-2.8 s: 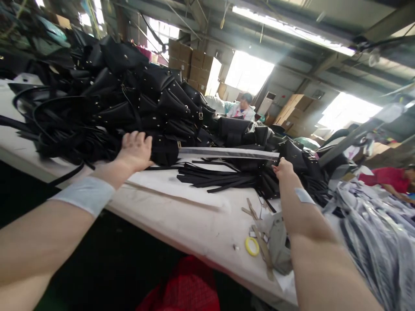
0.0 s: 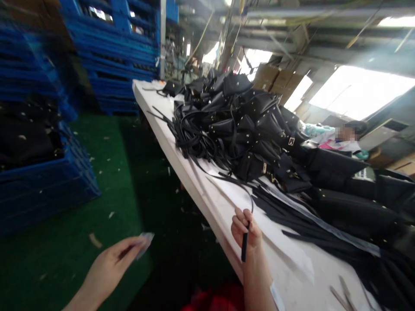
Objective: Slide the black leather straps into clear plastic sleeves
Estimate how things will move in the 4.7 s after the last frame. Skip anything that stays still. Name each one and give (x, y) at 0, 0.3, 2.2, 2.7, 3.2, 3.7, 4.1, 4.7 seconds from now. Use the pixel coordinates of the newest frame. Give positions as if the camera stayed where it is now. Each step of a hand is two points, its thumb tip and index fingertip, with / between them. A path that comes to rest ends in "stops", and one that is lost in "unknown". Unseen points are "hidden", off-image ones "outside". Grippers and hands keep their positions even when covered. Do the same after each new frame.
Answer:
black leather strap: (240, 184) (269, 232) (242, 226) (234, 227) (235, 248) (233, 254) (210, 272) (202, 272)
clear plastic sleeve: (144, 244) (179, 264) hidden hidden (194, 262) (201, 277) (175, 288) (190, 277)
left hand: (147, 240)/(148, 241) (181, 264)/(183, 259) unknown
right hand: (244, 218)/(236, 218) (226, 247)/(219, 240) (220, 253)/(192, 240) (240, 243)/(226, 229) (240, 244)/(219, 233) (249, 240)/(233, 231) (239, 242)/(221, 232) (244, 238)/(228, 233)

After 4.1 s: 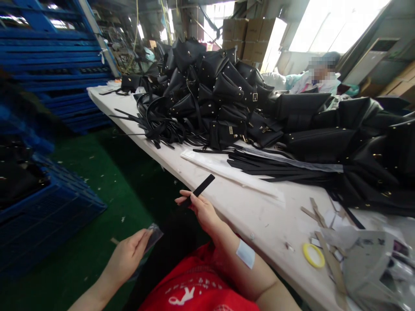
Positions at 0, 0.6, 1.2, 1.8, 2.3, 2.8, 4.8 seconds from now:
black leather strap: (170, 221) (162, 229) (164, 226) (180, 224) (234, 200) (226, 208) hidden
clear plastic sleeve: (149, 240) (152, 236) (160, 226) (176, 227) (247, 192) (234, 203) hidden
left hand: (153, 232)/(152, 244) (161, 224)/(160, 236) (172, 218)/(175, 225) (170, 247)/(168, 250) (143, 263)/(144, 268) (177, 257)/(179, 247) unknown
right hand: (192, 194)/(181, 193) (204, 192)/(192, 193) (169, 223)/(163, 218) (247, 174)/(240, 174) (291, 169)/(287, 166) (287, 171)/(286, 172) (357, 160)/(355, 162)

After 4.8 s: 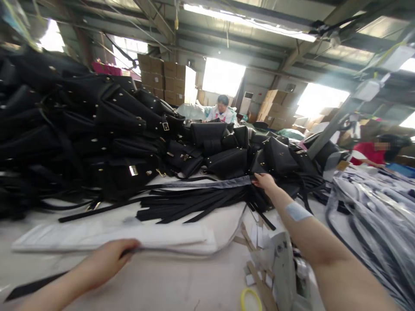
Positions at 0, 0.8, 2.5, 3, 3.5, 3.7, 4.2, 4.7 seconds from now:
black leather strap: (204, 183) (218, 186) (152, 225) (179, 202) (184, 219) (182, 217) (158, 217) (158, 219)
clear plastic sleeve: (207, 183) (218, 186) (157, 223) (180, 201) (183, 218) (180, 216) (157, 216) (167, 217)
black leather strap: hidden (163, 263) (163, 263) (163, 263) (163, 263) (163, 263) (163, 263) (125, 275)
clear plastic sleeve: hidden (172, 264) (172, 264) (172, 264) (172, 264) (172, 264) (172, 264) (134, 275)
right hand: (254, 175)/(253, 176) (283, 201)/(281, 202) (252, 204)/(253, 206) unknown

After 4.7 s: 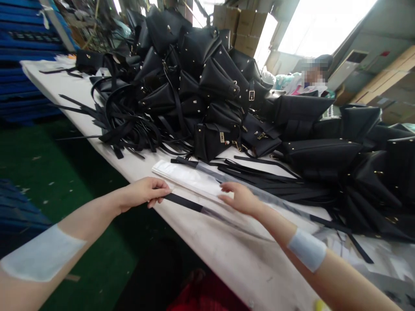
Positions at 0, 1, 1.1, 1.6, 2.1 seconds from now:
black leather strap: (259, 194) (259, 194) (259, 194) (253, 188) (248, 194)
clear plastic sleeve: (253, 192) (253, 192) (253, 192) (247, 184) (245, 193)
black leather strap: (233, 225) (233, 216) (228, 219) (228, 218) (236, 224)
clear plastic sleeve: (243, 231) (241, 221) (236, 223) (235, 223) (244, 229)
left hand: (175, 192)/(166, 197) (183, 190)/(177, 195) (183, 190)/(177, 195) (181, 190)/(179, 191) (188, 176)/(189, 178)
right hand: (220, 197)/(220, 189) (204, 197)/(206, 205) (212, 187)/(213, 187) (218, 175)/(220, 178) (229, 186)/(233, 193)

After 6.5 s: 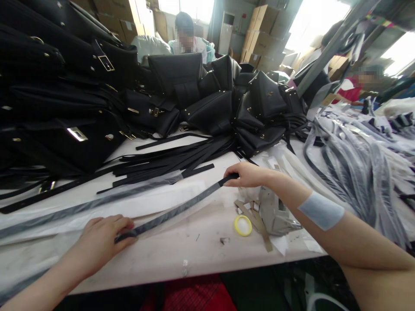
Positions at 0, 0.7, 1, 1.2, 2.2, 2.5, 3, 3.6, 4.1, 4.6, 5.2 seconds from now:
black leather strap: (94, 205) (94, 205) (132, 193) (131, 192) (115, 202) (114, 205) (116, 205) (116, 205) (121, 203) (120, 202) (113, 195)
clear plastic sleeve: (94, 205) (94, 205) (132, 193) (131, 192) (102, 206) (101, 208) (99, 208) (100, 208) (106, 207) (110, 205) (101, 199)
black leather strap: (139, 230) (107, 168) (136, 188) (131, 186) (123, 185) (125, 182) (122, 183) (118, 184) (129, 183) (131, 185) (125, 184)
clear plastic sleeve: (139, 230) (111, 168) (136, 188) (131, 186) (123, 185) (121, 183) (110, 183) (97, 185) (84, 188) (85, 189) (80, 189)
right hand: (226, 186)/(225, 182) (205, 160)/(204, 156) (200, 174)/(196, 170) (200, 172)/(197, 170) (215, 180)/(219, 185) (212, 172)/(218, 185) (213, 174)/(219, 188) (211, 175)/(218, 188) (207, 177)/(216, 188) (210, 179)/(218, 186) (208, 178)/(214, 183)

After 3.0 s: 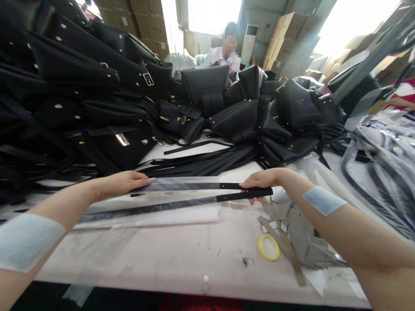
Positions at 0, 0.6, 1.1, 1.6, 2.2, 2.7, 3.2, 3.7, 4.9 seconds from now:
black leather strap: (152, 208) (152, 208) (155, 207) (153, 204) (148, 197) (128, 200) (117, 223) (104, 236) (92, 240)
clear plastic sleeve: (139, 210) (139, 210) (144, 209) (145, 206) (138, 200) (118, 202) (105, 224) (94, 238) (104, 236)
black leather strap: (156, 186) (152, 186) (160, 187) (162, 188) (157, 187) (150, 187) (136, 208) (120, 213) (121, 211)
clear plastic sleeve: (146, 186) (136, 186) (126, 188) (127, 189) (123, 189) (114, 193) (101, 207) (95, 213) (115, 211)
right hand: (240, 186)/(244, 200) (238, 187)/(242, 200) (233, 188)/(241, 200) (236, 190)/(243, 198) (234, 189)/(238, 195) (233, 181)/(231, 185) (243, 210)/(235, 197) (238, 210)/(233, 202) (237, 209)/(236, 209)

